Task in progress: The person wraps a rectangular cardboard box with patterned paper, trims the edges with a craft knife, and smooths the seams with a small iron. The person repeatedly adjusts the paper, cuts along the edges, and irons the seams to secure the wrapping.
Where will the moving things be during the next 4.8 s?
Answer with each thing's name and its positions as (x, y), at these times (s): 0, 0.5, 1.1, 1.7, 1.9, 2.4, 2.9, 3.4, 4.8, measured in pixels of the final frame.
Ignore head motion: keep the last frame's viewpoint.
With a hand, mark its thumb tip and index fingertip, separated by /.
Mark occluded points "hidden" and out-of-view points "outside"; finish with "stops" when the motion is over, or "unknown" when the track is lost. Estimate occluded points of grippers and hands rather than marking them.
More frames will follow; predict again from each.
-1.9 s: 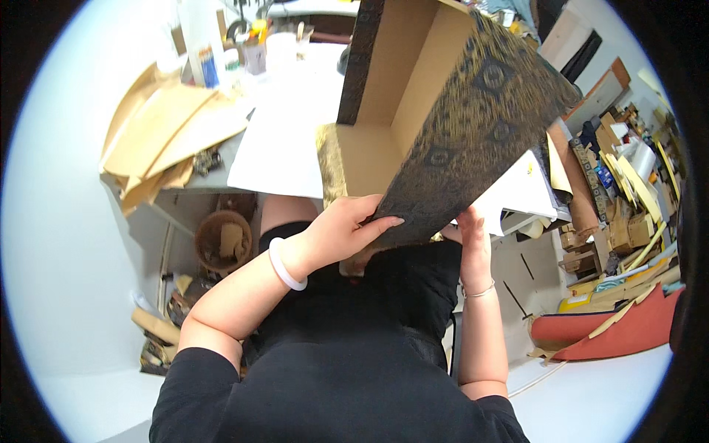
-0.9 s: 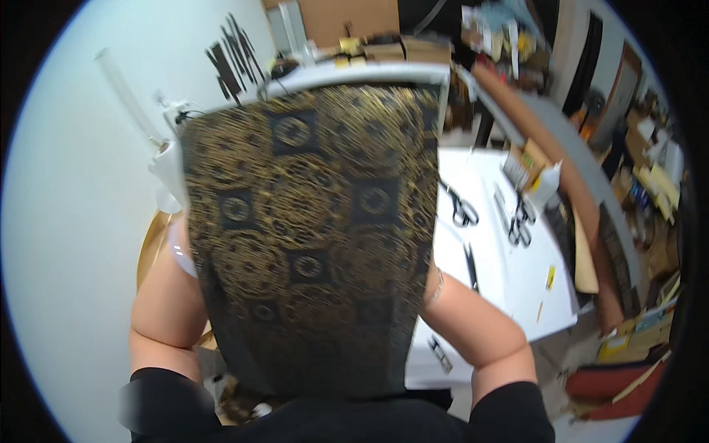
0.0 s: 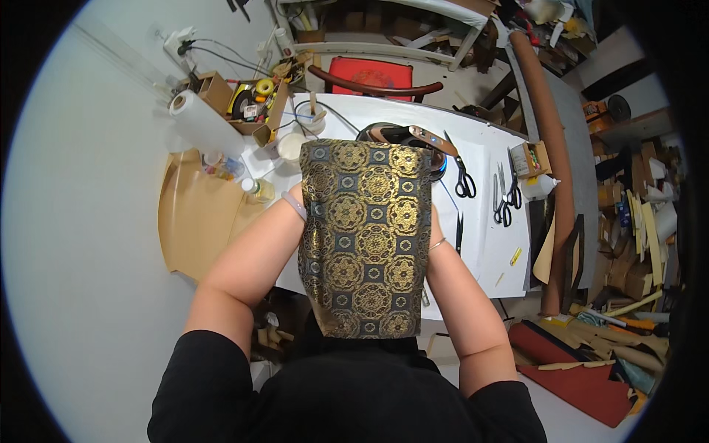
cardboard box with black and gold patterned wrapping: (366, 238) (372, 234) (368, 234) (369, 237) (370, 237) (374, 237) (380, 239) (385, 237) (383, 234)
left hand: (360, 155)/(381, 173) (314, 138)/(328, 146) (315, 136)/(317, 139) (311, 139)/(319, 146) (306, 141)/(319, 150) (319, 153)/(337, 155) (333, 157)/(345, 160) (335, 156)/(349, 162) (330, 147)/(339, 154)
right hand: (409, 188)/(393, 186) (434, 154)/(427, 155) (431, 151)/(426, 153) (430, 151)/(422, 156) (436, 150)/(420, 156) (434, 151)/(425, 161) (443, 158)/(433, 160) stops

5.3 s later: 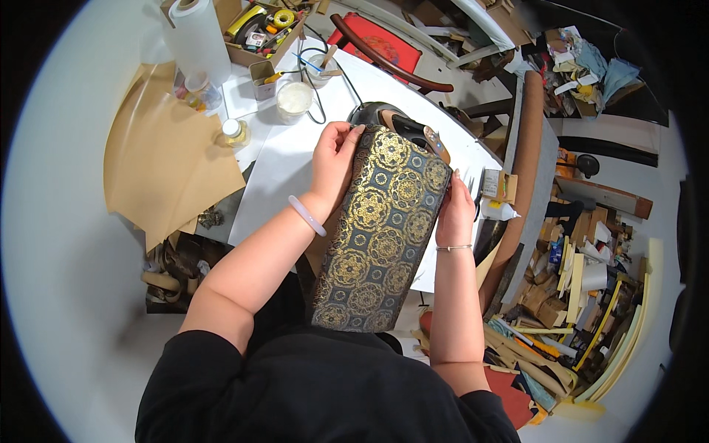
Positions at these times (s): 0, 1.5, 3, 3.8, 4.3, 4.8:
cardboard box with black and gold patterned wrapping: (380, 227) (402, 249) (366, 213) (377, 224) (380, 226) (377, 221)
small copper and black iron: (408, 128) (403, 128) (372, 254) (380, 262) stops
left hand: (360, 127)/(357, 131) (361, 283)/(376, 248) (283, 271)/(292, 258) (360, 121)/(355, 118) (358, 118)/(352, 113) (354, 115)/(347, 110)
right hand: (457, 174)/(446, 171) (419, 139)/(437, 115) (389, 302)/(417, 270) (435, 160)/(432, 157) (438, 157)/(434, 154) (434, 153)/(430, 148)

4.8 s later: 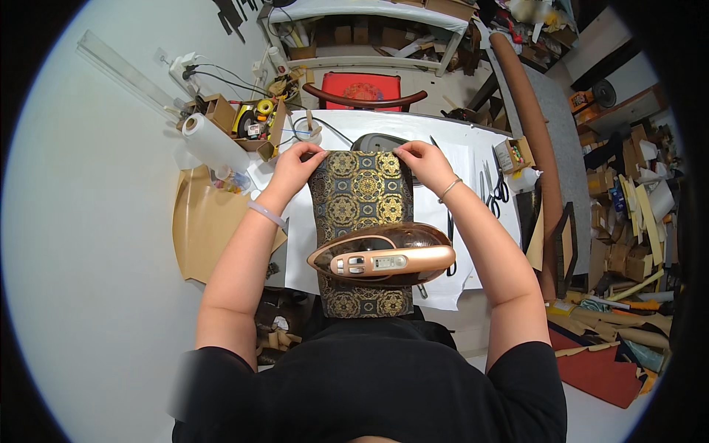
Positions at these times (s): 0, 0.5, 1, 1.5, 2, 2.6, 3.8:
cardboard box with black and gold patterned wrapping: (363, 221) (359, 223) (367, 251) (370, 228) (369, 240) (365, 226) (345, 234)
small copper and black iron: (382, 256) (377, 256) (362, 177) (370, 283) (362, 175) (452, 168) (387, 149)
left hand: (324, 154)/(321, 153) (272, 191)/(275, 184) (334, 302)/(336, 279) (339, 300)/(345, 289) (336, 301)/(343, 292) (328, 298)/(333, 284) (273, 302)/(270, 291)
right hand: (398, 152)/(399, 150) (378, 290)/(374, 239) (354, 181)/(361, 153) (372, 300)/(371, 277) (354, 176)/(372, 155) (472, 177)/(488, 159) (395, 143)/(399, 135)

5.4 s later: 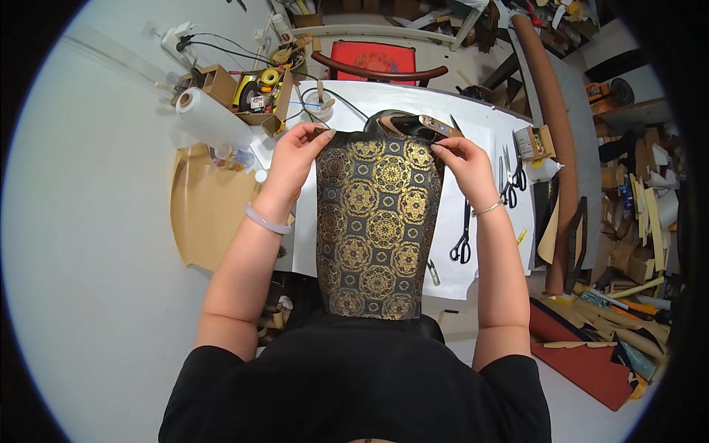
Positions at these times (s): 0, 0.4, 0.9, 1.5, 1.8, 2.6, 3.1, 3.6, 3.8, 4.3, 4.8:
left hand: (329, 133)/(327, 129) (323, 154)/(321, 148) (316, 152)/(314, 143) (323, 138)/(321, 125) (321, 142)/(320, 128) (323, 146)/(329, 148) (323, 147)/(320, 143) (326, 147)/(324, 144) (323, 146)/(324, 144) (300, 208)/(336, 213) (303, 209)/(332, 209)
right hand: (437, 148)/(437, 145) (448, 168)/(453, 167) (449, 166)/(452, 163) (441, 162)/(448, 136) (441, 161)/(458, 135) (438, 165)/(436, 166) (442, 165)/(441, 166) (439, 166)/(436, 167) (444, 163)/(435, 167) (442, 139)/(420, 146) (456, 194)/(433, 196)

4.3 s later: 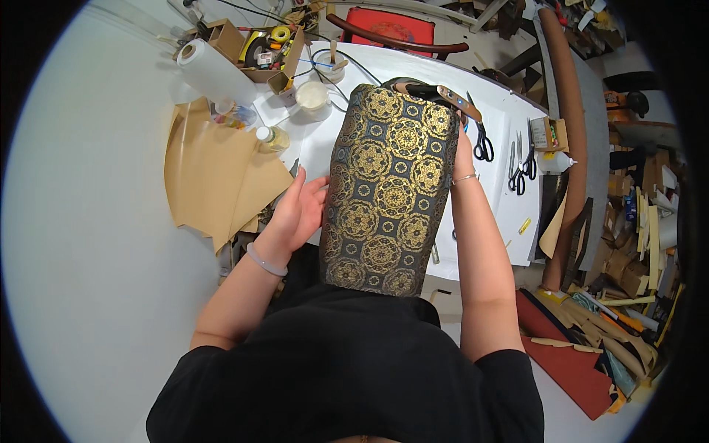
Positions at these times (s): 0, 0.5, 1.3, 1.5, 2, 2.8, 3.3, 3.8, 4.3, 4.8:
cardboard box with black and gold patterned wrapping: (387, 190) (384, 188) (380, 187) (381, 188) (386, 178) (383, 181) (381, 177) (388, 169) (386, 175) (386, 181)
left hand: (302, 166)/(340, 175) (306, 167)/(337, 170) (313, 178)/(337, 176) (315, 184)/(339, 181) (319, 141)/(338, 146) (324, 144)/(362, 162) (324, 139)/(363, 160) (328, 96)/(360, 118) (386, 88)/(408, 99) (361, 97)/(378, 120)
right hand: (459, 112)/(434, 116) (467, 169)/(443, 168) (461, 192)/(429, 184) (461, 192)/(429, 184) (461, 148)/(442, 149) (393, 183)/(373, 152) (393, 125)/(385, 90) (475, 91)/(459, 97) (438, 123)/(417, 132) (449, 148)/(448, 129)

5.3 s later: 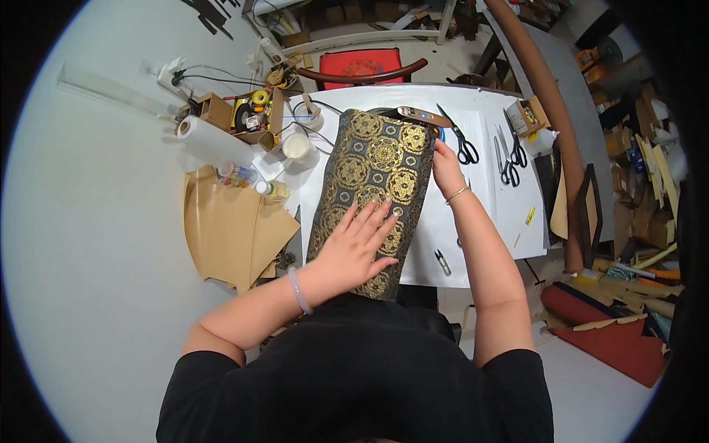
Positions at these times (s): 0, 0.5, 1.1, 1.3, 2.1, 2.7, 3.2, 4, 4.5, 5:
cardboard box with black and gold patterned wrapping: (371, 203) (364, 210) (383, 211) (381, 209) (354, 209) (343, 213) (452, 178) (441, 255) (392, 231) (399, 211)
small thread snips: (442, 262) (442, 262) (443, 261) (441, 243) (439, 254) (438, 262) hidden hidden hidden hidden
left hand: (392, 260)/(394, 216) (361, 239)/(370, 197) (406, 222)/(427, 193) (422, 227)/(439, 190) (337, 147)/(304, 117) (296, 106)/(305, 146) (358, 91)/(348, 115) (343, 196)/(338, 183) (326, 176)/(324, 170) (335, 147)/(331, 142)
right hand: (428, 150)/(417, 140) (449, 225)/(441, 216) (443, 264)/(444, 257) (442, 242)/(441, 236) (421, 228)/(398, 241) (412, 225)/(387, 221) (558, 174)/(530, 163) (527, 273)/(550, 259) (425, 286)/(470, 273) (405, 262)/(451, 254)

